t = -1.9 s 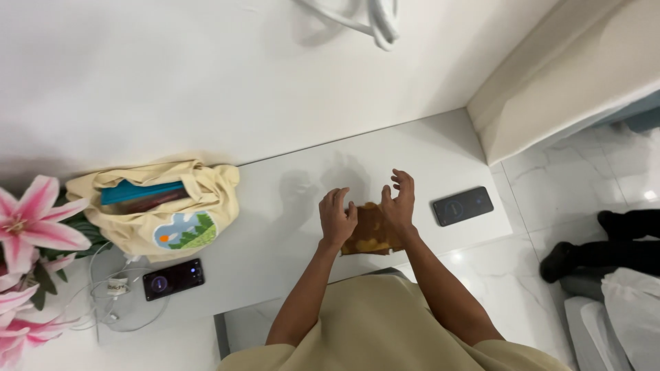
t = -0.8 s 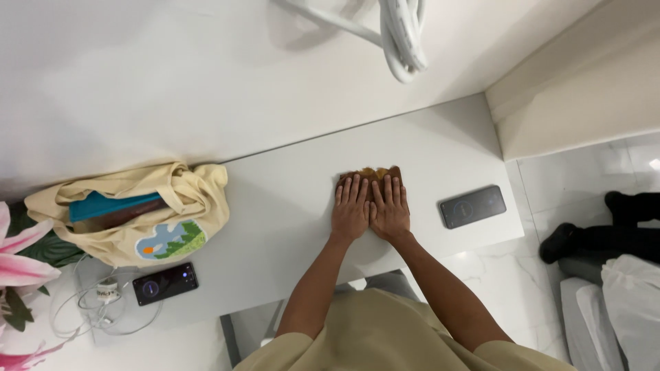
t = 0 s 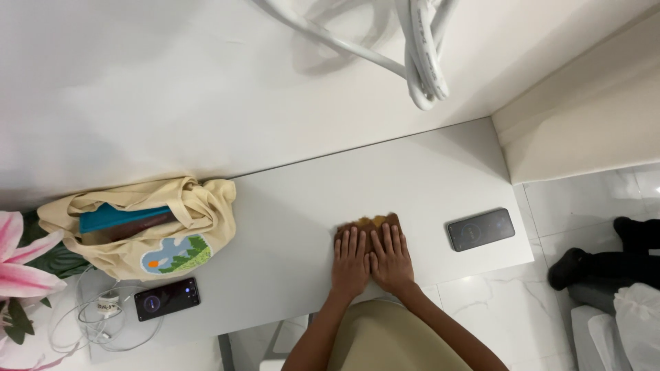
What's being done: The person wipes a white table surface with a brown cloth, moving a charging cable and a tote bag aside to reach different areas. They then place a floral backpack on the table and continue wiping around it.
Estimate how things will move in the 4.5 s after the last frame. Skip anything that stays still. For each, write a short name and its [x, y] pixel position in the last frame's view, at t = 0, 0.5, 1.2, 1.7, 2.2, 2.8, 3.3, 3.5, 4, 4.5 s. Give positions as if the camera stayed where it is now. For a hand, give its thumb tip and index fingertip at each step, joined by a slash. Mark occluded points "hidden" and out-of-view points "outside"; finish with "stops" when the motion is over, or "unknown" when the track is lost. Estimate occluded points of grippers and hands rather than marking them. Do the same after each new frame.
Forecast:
brown patterned cloth: [369, 238] [360, 168] [303, 227] [364, 207] [316, 180] [292, 256] [284, 196] [299, 219] [377, 254] [399, 249]
left hand: [368, 254]/[365, 232] [360, 185]/[361, 162] [303, 244]/[296, 223] [363, 220]/[368, 198] [319, 199]/[309, 174] [287, 271]/[286, 246] [284, 202]/[278, 182] [298, 225]/[293, 206] [376, 258]/[374, 235] [400, 255]/[398, 233]
right hand: [372, 254]/[371, 231] [364, 184]/[366, 162] [305, 242]/[298, 219] [367, 221]/[373, 199] [313, 194]/[318, 172] [298, 269]/[303, 251] [289, 205]/[290, 183] [303, 229]/[305, 206] [379, 262]/[382, 239] [401, 259]/[400, 236]

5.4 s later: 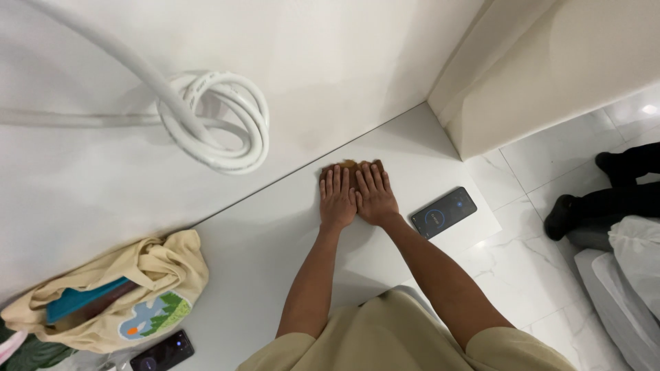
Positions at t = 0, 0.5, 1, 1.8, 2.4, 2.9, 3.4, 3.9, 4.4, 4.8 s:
brown patterned cloth: [354, 182] [364, 249] [357, 189] [366, 252] stops
black smartphone: [443, 212] [443, 212] [443, 212] [443, 212] [443, 213] [432, 208] [346, 232] [255, 277] [230, 293] [227, 298]
left hand: [352, 189]/[346, 169] [364, 260]/[358, 238] [357, 197]/[351, 176] [398, 249]/[385, 221] [432, 243]/[428, 205] [417, 237]/[418, 201] [339, 268]/[323, 236] [246, 318]/[220, 289] [217, 334]/[191, 305] [246, 315]/[223, 283]
right hand: [357, 192]/[356, 172] [368, 261]/[366, 238] [360, 198]/[359, 178] [398, 248]/[394, 229] [466, 231]/[482, 200] [461, 219]/[474, 195] [373, 236]/[373, 206] [270, 279]/[269, 250] [241, 297]/[242, 271] [259, 291]/[263, 262]

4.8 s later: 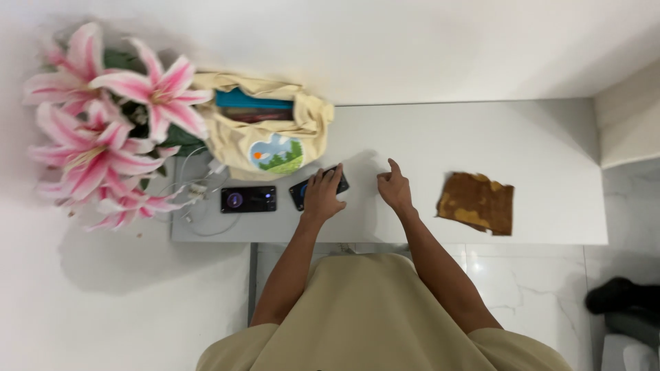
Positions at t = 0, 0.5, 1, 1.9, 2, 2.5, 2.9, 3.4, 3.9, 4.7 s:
brown patterned cloth: [475, 203] [478, 202] [474, 199] [517, 144] [526, 135] [547, 119] [543, 172] [566, 116] [542, 138] [539, 203]
left hand: [343, 203]/[341, 165] [484, 208]/[492, 176] [480, 202]/[485, 184] [525, 147]/[529, 129] [533, 137]/[536, 118] [554, 124]/[553, 106] [547, 177]/[556, 156] [572, 125]/[576, 106] [541, 145]/[540, 124] [538, 207]/[548, 189]
right hand: [380, 182]/[388, 163] [500, 205]/[501, 191] [482, 206]/[487, 186] [527, 151]/[529, 132] [536, 140]/[538, 121] [558, 122]/[558, 104] [551, 177]/[560, 156] [578, 114]/[581, 99] [552, 132]/[552, 115] [543, 201]/[558, 186]

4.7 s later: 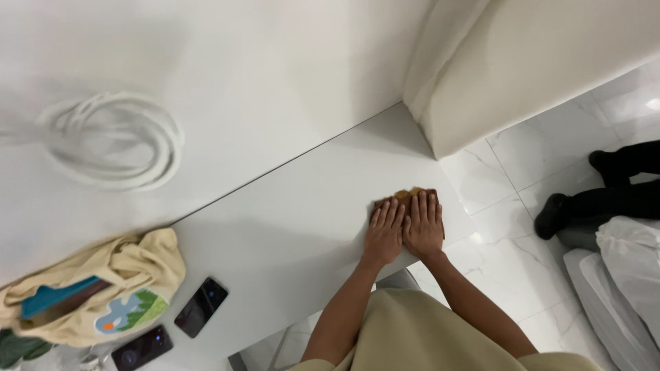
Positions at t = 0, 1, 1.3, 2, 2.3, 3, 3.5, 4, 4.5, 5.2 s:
brown patterned cloth: [407, 216] [333, 242] [333, 189] [305, 214] [334, 245] [303, 187] [282, 278] [328, 221] [278, 200] [308, 290]
left hand: [401, 228]/[403, 206] [332, 256]/[326, 232] [334, 203]/[326, 180] [307, 228]/[294, 209] [340, 254]/[325, 235] [302, 194]/[292, 177] [290, 286]/[272, 271] [329, 229]/[321, 207] [278, 207]/[267, 189] [313, 299]/[298, 281]
right hand: [406, 217]/[414, 196] [336, 245]/[337, 223] [336, 192]/[336, 171] [307, 216]/[300, 196] [342, 248]/[337, 225] [307, 191]/[305, 168] [289, 283]/[276, 263] [338, 227]/[334, 206] [285, 204]/[280, 183] [318, 295]/[309, 273]

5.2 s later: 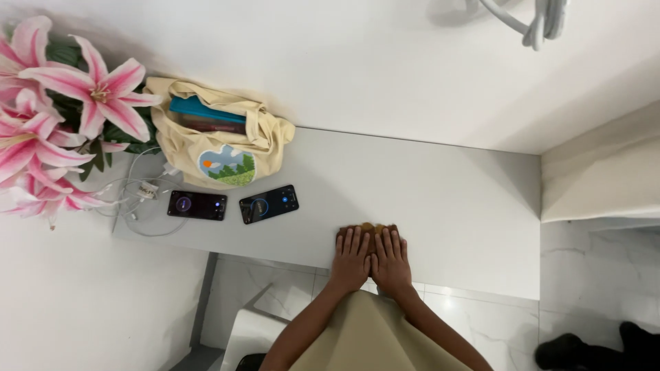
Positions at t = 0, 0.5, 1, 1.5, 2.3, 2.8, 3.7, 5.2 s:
brown patterned cloth: [369, 246] [394, 199] [351, 153] [355, 222] [379, 154] [346, 177] [414, 180] [435, 252]
left hand: [369, 256]/[369, 233] [393, 206]/[398, 185] [351, 160]/[347, 140] [356, 237]/[354, 214] [378, 163]/[381, 139] [343, 186]/[338, 166] [410, 190]/[420, 168] [429, 261]/[441, 239]
right hand: [373, 256]/[376, 234] [396, 207]/[403, 190] [353, 159]/[354, 139] [360, 233]/[357, 208] [385, 162]/[384, 144] [346, 181]/[341, 163] [412, 188]/[424, 172] [433, 260]/[448, 241]

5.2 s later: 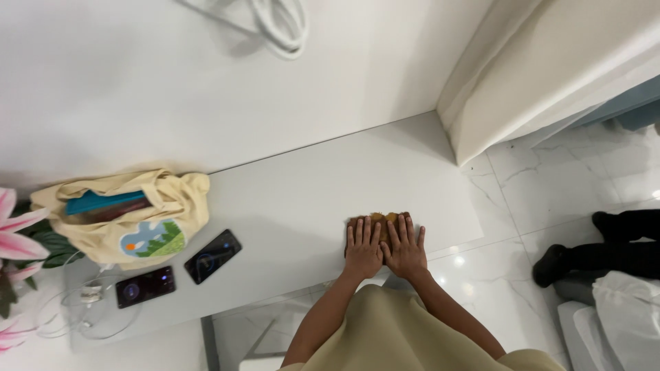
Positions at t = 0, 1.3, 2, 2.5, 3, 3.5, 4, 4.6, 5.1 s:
brown patterned cloth: [381, 236] [415, 159] [415, 161] [440, 224] [433, 196] [436, 216] [428, 195] [429, 185] [445, 232]
left hand: [379, 247]/[380, 222] [416, 169]/[411, 148] [417, 168]/[411, 149] [444, 236]/[439, 212] [436, 209]/[430, 186] [439, 229]/[438, 205] [430, 206]/[425, 184] [430, 197]/[429, 175] [447, 244]/[446, 221]
right hand: [381, 244]/[388, 222] [417, 162]/[418, 144] [417, 165]/[419, 146] [445, 233]/[442, 211] [435, 204]/[435, 182] [437, 227]/[436, 201] [431, 203]/[431, 180] [431, 193]/[431, 170] [448, 243]/[448, 218]

